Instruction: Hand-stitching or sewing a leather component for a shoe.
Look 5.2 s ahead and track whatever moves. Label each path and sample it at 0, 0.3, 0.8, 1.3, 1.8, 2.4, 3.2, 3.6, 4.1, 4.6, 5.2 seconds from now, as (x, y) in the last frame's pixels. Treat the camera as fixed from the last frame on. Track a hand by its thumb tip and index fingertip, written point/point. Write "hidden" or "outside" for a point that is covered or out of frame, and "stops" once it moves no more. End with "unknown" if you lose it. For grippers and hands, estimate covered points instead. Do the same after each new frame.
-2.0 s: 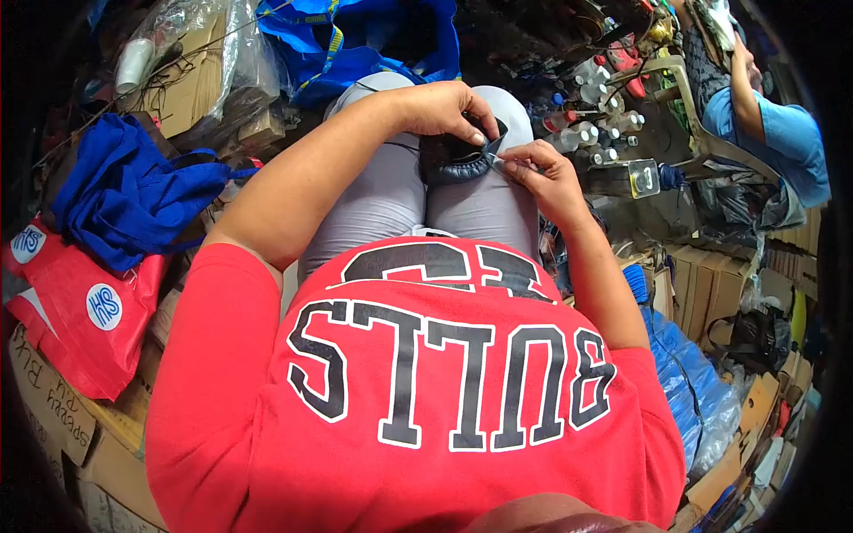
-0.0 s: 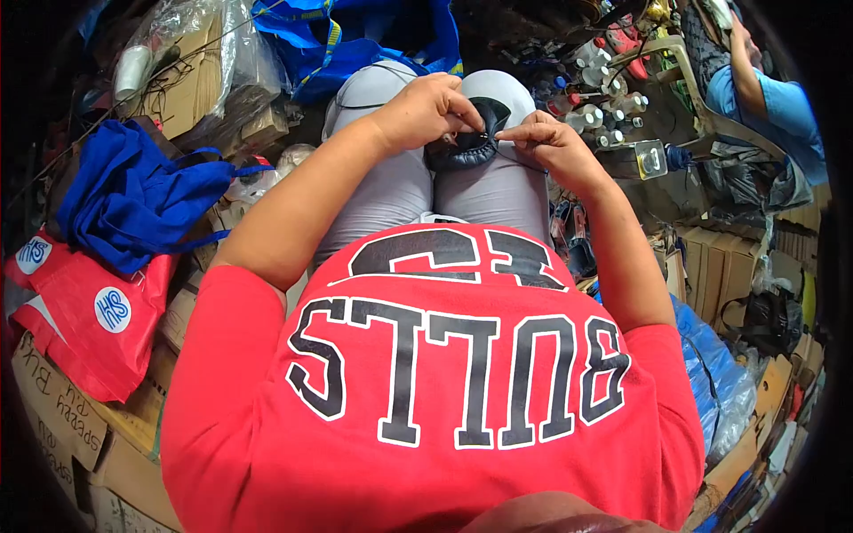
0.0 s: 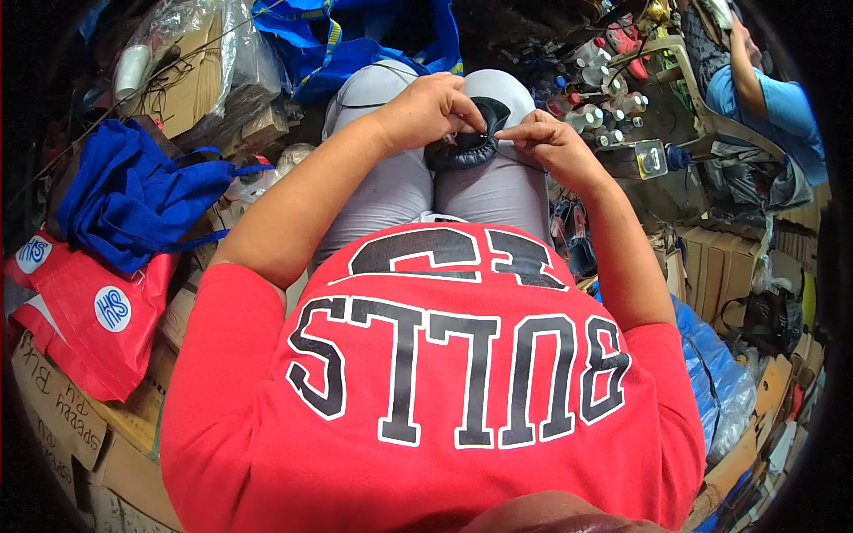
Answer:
black thread with needles: (513, 159) (505, 146) (513, 158) (518, 140) (505, 150) (517, 116) (506, 141) (508, 142) (507, 140) (518, 143) (498, 142)
left hand: (467, 133)/(481, 129) (460, 136)/(474, 125) (470, 129)/(464, 125) (469, 130)/(471, 126) (465, 130)/(466, 124) (462, 69)/(470, 88) (235, 71)/(237, 44) (410, 131)/(413, 119) (308, 103)/(306, 112) (483, 134)/(483, 118) (478, 137)/(491, 132)
right hand: (529, 154)/(499, 137) (511, 152)/(500, 135) (506, 143)/(511, 142) (559, 149)/(560, 149) (514, 144)/(513, 140) (592, 70)/(566, 74) (612, 219)/(609, 202) (566, 178)/(562, 141) (597, 167)/(594, 174) (522, 131)/(515, 124) (514, 158)/(501, 143)

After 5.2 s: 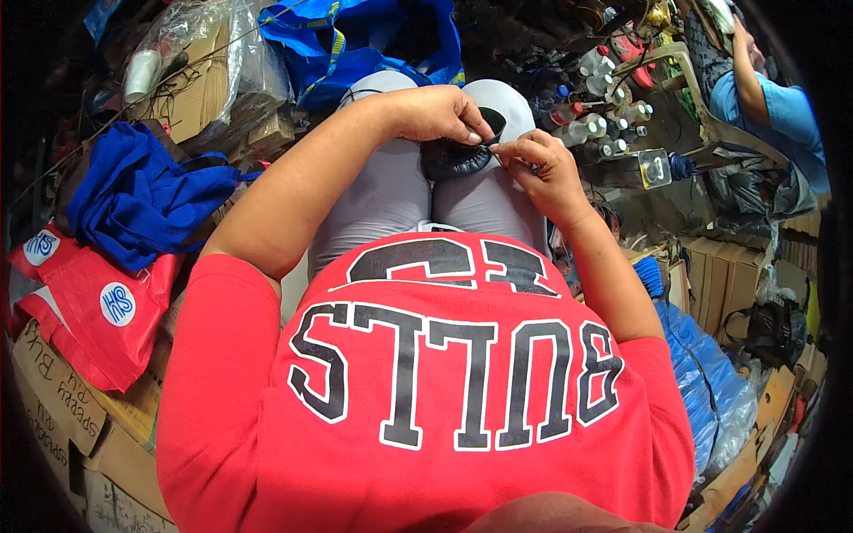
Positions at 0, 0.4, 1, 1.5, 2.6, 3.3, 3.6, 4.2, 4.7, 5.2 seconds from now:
black thread with needles: (496, 152) (501, 165) (506, 149) (510, 164) (511, 160) (516, 160) (488, 137) (511, 153) (508, 154) (501, 160)
left hand: (476, 147)/(489, 142) (465, 149)/(488, 143) (399, 108)/(383, 106) (422, 47)/(417, 88) (495, 141)/(489, 138) (483, 147)/(490, 140) (467, 146)/(471, 138) (484, 142)/(483, 140) (483, 142)/(485, 141) (478, 145)/(488, 143)
right hand: (512, 167)/(498, 152) (520, 152)/(495, 148) (525, 125)/(531, 128) (588, 132)/(574, 150) (537, 143)/(546, 139) (529, 136)/(513, 118) (499, 135)/(495, 132) (525, 150)/(516, 137) (517, 154)/(506, 142) (513, 168)/(501, 154)

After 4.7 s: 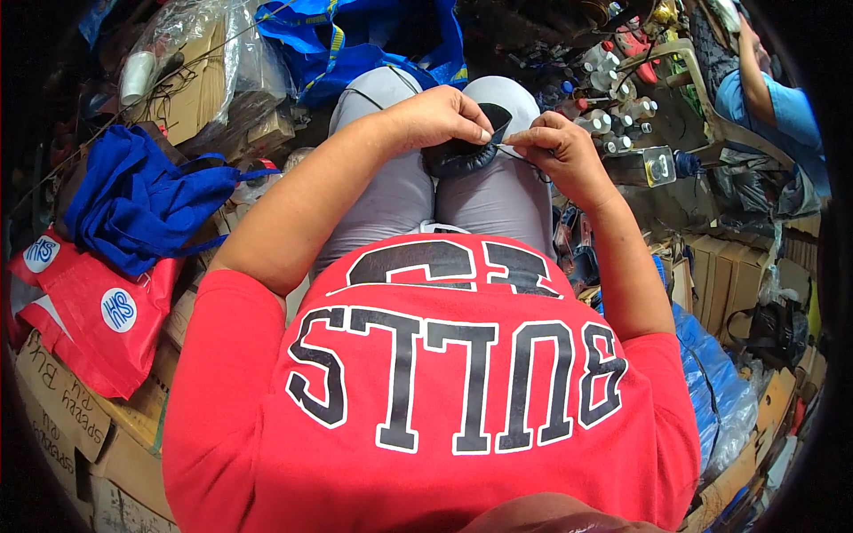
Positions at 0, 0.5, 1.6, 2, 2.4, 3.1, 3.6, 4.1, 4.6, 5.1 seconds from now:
black thread with needles: (512, 153) (505, 159) (504, 160) (512, 141) (517, 154) (515, 149) (503, 150) (513, 183) stops
left hand: (487, 141)/(489, 139) (481, 144)/(492, 142) (459, 154)/(458, 137) (394, 96)/(398, 94) (367, 55)/(367, 92) (468, 168)/(468, 146) (500, 137)/(494, 124) (493, 132)/(493, 129) stops
right hand: (521, 153)/(510, 141) (517, 168)/(505, 154) (512, 170)/(510, 159) (605, 106)/(590, 115) (588, 135)/(586, 164) (487, 130)/(502, 132) (506, 158)/(515, 169) (552, 171)/(544, 155) (533, 163)/(517, 147) (526, 162)/(513, 148)

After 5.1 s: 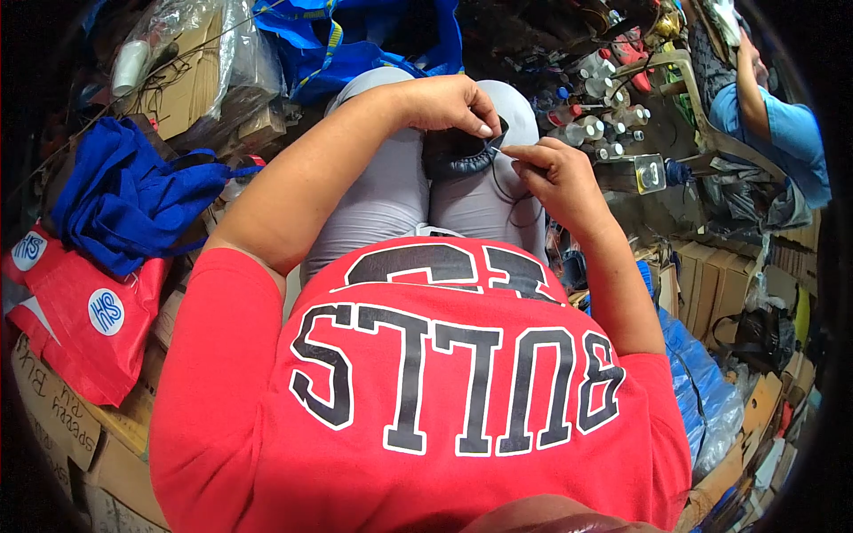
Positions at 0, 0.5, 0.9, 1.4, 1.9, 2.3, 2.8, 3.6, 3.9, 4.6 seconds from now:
black and brown leather shoe: (461, 151) (461, 150) (461, 145) (463, 146) (466, 146) (466, 150) (464, 150) (464, 150) (464, 155) (482, 150)
black thread with needles: (504, 191) (506, 187) (496, 173) (490, 165) (492, 167) (495, 177) (497, 182) (500, 179) (503, 183) (526, 139)
left hand: (489, 138)/(495, 136) (485, 138)/(496, 136) (451, 111)/(469, 103) (433, 140)/(444, 132) (437, 150)/(450, 142) (451, 149)/(467, 141) (449, 142)/(466, 135) (459, 142)/(466, 132) (467, 139)/(466, 132) (469, 139)/(472, 136)
right hand: (523, 169)/(510, 154) (522, 159)/(505, 147) (506, 162)/(496, 149) (507, 178)/(494, 153) (508, 182)/(492, 156) (521, 176)/(498, 153) (534, 166)/(498, 147) (498, 158)/(490, 138) (493, 148)/(500, 145) (565, 131)/(564, 133)

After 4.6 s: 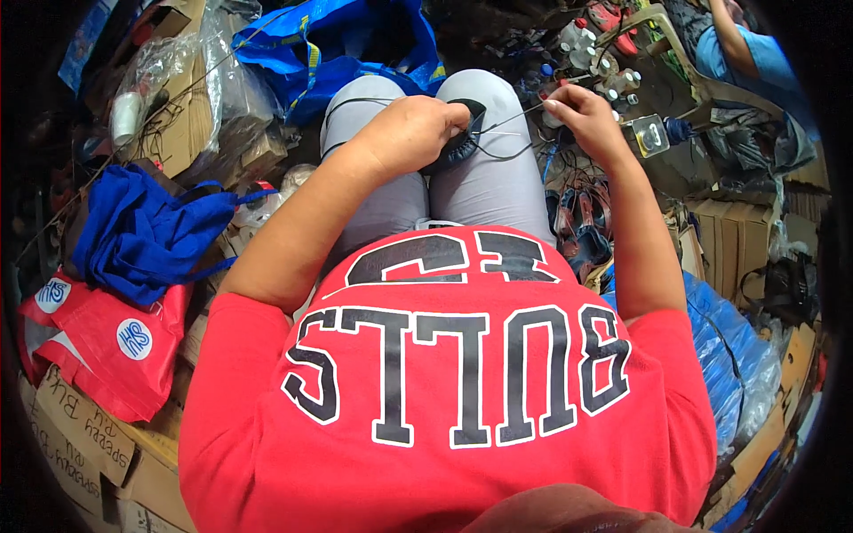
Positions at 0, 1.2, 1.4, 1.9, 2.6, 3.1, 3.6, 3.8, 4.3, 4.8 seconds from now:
black and brown leather shoe: (464, 137) (438, 135) (438, 135) (438, 135) (438, 135) (440, 144) (440, 143) (442, 146) (439, 143) (441, 135)
black thread with needles: (510, 120) (474, 129) (484, 134) (483, 138) (491, 132) (488, 131) (476, 140) (474, 143) (459, 135) (498, 119)
left hand: (451, 130)/(454, 127) (390, 93)/(402, 114) (323, 143)/(326, 132) (163, 125)/(160, 108) (312, 127)/(318, 124) (454, 133)/(455, 118) (454, 137)/(465, 130) (454, 140)/(468, 132) (453, 132)/(461, 114) (357, 59)/(382, 73)
right hand: (547, 105)/(547, 107) (559, 45)/(540, 64) (534, 153)/(524, 145) (646, 204)/(648, 185) (567, 147)/(564, 147) (497, 124)/(489, 119) (489, 146)/(479, 136) (496, 151)/(478, 142) (475, 139)/(466, 134) (564, 75)/(536, 81)

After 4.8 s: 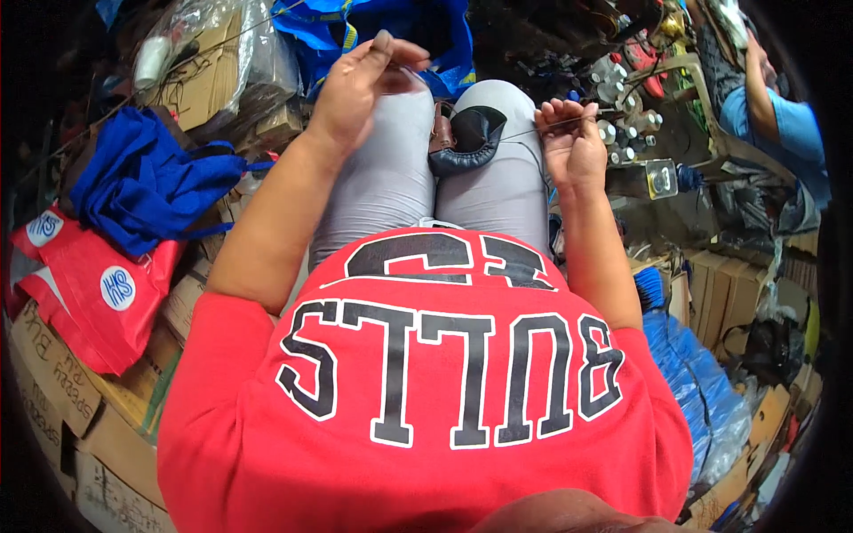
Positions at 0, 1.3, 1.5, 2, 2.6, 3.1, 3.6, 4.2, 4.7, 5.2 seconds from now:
black thread with needles: (522, 135) (521, 171) (520, 169) (510, 165) (517, 163) (511, 153) (497, 153) (508, 169) stops
left hand: (398, 48)/(420, 67) (497, 138)/(491, 127) (491, 139)/(495, 131) (484, 137)/(497, 132) (487, 140)/(501, 134) (484, 136)/(494, 128) (460, 110)/(474, 96) (447, 139)/(465, 129) (449, 142)/(465, 132) (457, 137)/(475, 132)
right hand: (594, 105)/(566, 105) (547, 179)/(568, 195) (542, 171)/(534, 160) (526, 161)/(514, 151) (522, 157)/(508, 148) (514, 157)/(503, 143) (509, 154)/(504, 144) (529, 161)/(501, 143) stops

